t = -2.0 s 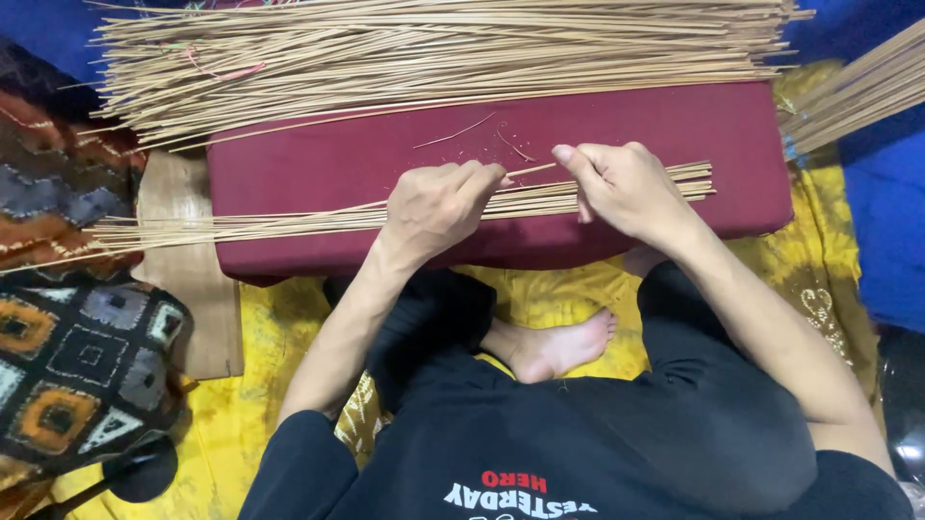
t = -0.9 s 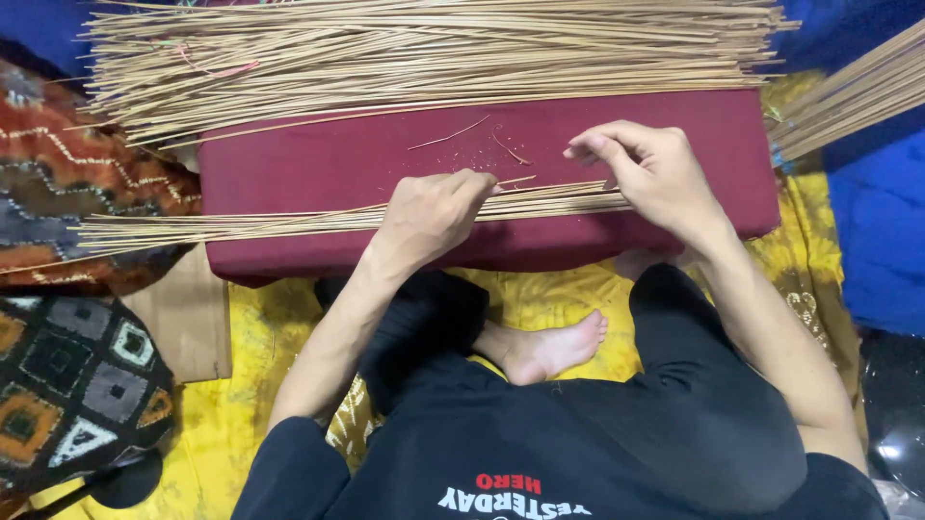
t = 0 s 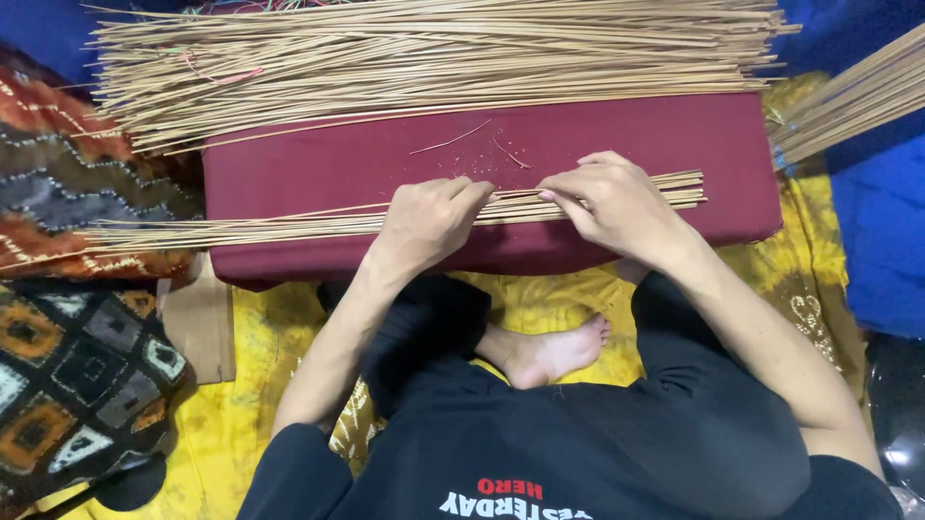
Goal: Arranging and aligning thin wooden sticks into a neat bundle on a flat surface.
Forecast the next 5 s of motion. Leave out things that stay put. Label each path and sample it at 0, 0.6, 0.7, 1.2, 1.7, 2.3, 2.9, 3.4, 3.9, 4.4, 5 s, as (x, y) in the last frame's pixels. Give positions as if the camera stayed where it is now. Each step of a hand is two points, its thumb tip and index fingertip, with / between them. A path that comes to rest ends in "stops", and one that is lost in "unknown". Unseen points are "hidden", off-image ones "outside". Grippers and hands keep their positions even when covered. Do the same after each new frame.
long thin wooden stick: (246, 228) (264, 227) (264, 227) (285, 249) (291, 212) (330, 224) (343, 222) stops
left hand: (483, 192)/(487, 190) (492, 203)/(495, 201) (486, 200)/(487, 197) (494, 212)/(500, 210) (479, 195)/(485, 194) (490, 223)/(495, 216) (482, 224)/(491, 220) (484, 222)/(480, 222) stops
right hand: (556, 195)/(544, 189) (530, 209)/(517, 201) (535, 204)/(521, 197) (530, 207)/(521, 208) (545, 197)/(535, 193) (532, 220)/(523, 217) (540, 215)/(529, 215) stops

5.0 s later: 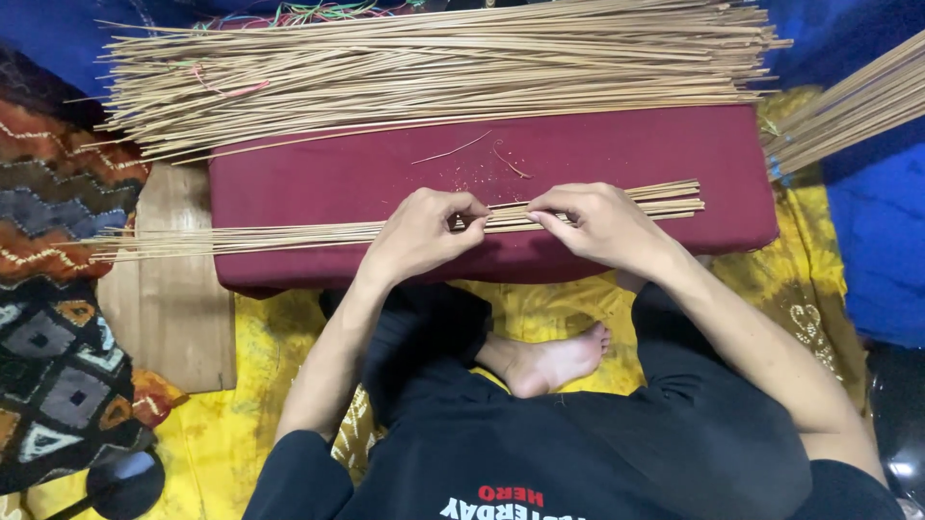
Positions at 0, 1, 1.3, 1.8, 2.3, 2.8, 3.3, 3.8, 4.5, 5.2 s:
long thin wooden stick: (354, 225) (358, 224) (358, 223) (361, 217) (364, 224) (364, 220) (363, 221) (363, 220) (365, 218) (367, 211)

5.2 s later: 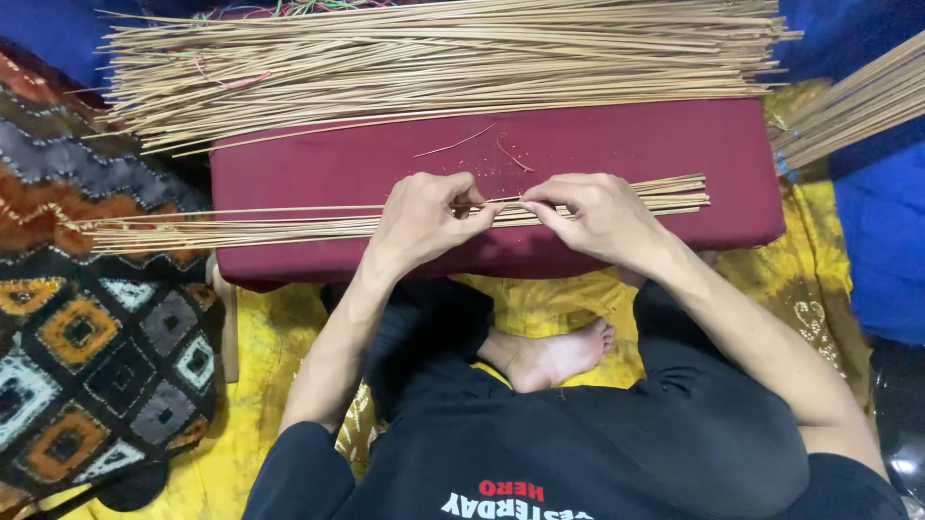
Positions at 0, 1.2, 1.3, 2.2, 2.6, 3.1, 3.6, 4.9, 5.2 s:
long thin wooden stick: (370, 207) (428, 201) (443, 194) (547, 198) (561, 198) (600, 202) (636, 199) (735, 221) (745, 224)
left hand: (487, 211)/(480, 210) (487, 200)/(499, 195) (472, 196)/(480, 191) (479, 206)/(481, 207) (480, 209)/(483, 211) (476, 203)/(478, 204) (465, 194)/(468, 194) (463, 198)/(465, 195) (454, 197)/(455, 193)
right hand: (539, 206)/(527, 204) (543, 200)/(529, 201) (553, 193)/(541, 194) (531, 205)/(521, 207) (525, 206)/(512, 206) (532, 207)/(523, 205) (538, 200)/(527, 197) (532, 206)/(519, 208) (528, 209)/(512, 207)

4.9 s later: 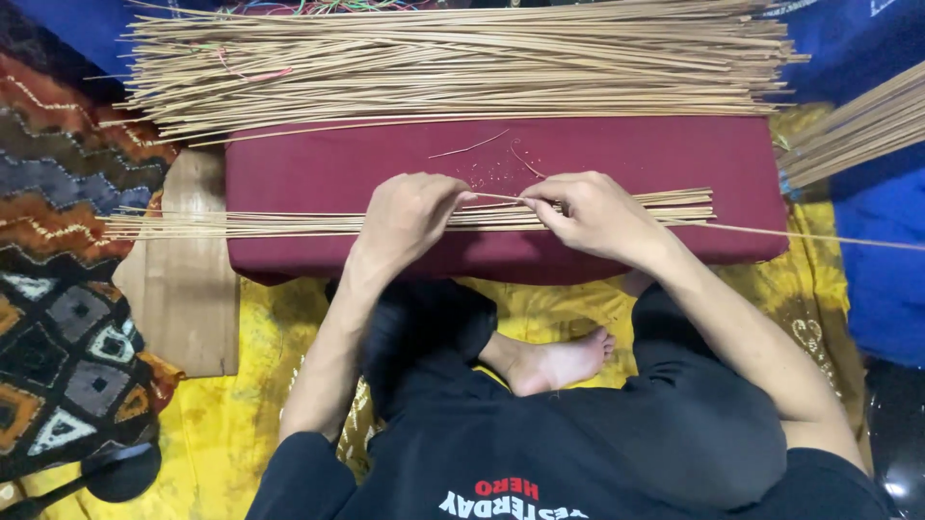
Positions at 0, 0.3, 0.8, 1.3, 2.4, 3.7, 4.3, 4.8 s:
long thin wooden stick: (737, 228) (748, 232) (750, 258) (784, 315) (683, 237) (532, 187) (430, 205) (395, 188)
left hand: (468, 197)/(470, 194) (459, 196)/(460, 191) (447, 184)/(447, 175) (485, 198)/(490, 196) (450, 180)/(457, 180) (462, 178)/(474, 174) (507, 197)/(516, 193) (489, 182)/(503, 176)
right hand: (537, 208)/(523, 209) (533, 210)/(517, 207) (527, 209)/(511, 211) (519, 212)/(505, 220) (518, 200)/(500, 200) (543, 193)/(533, 189) (548, 202)/(535, 201) (556, 188)/(549, 187)

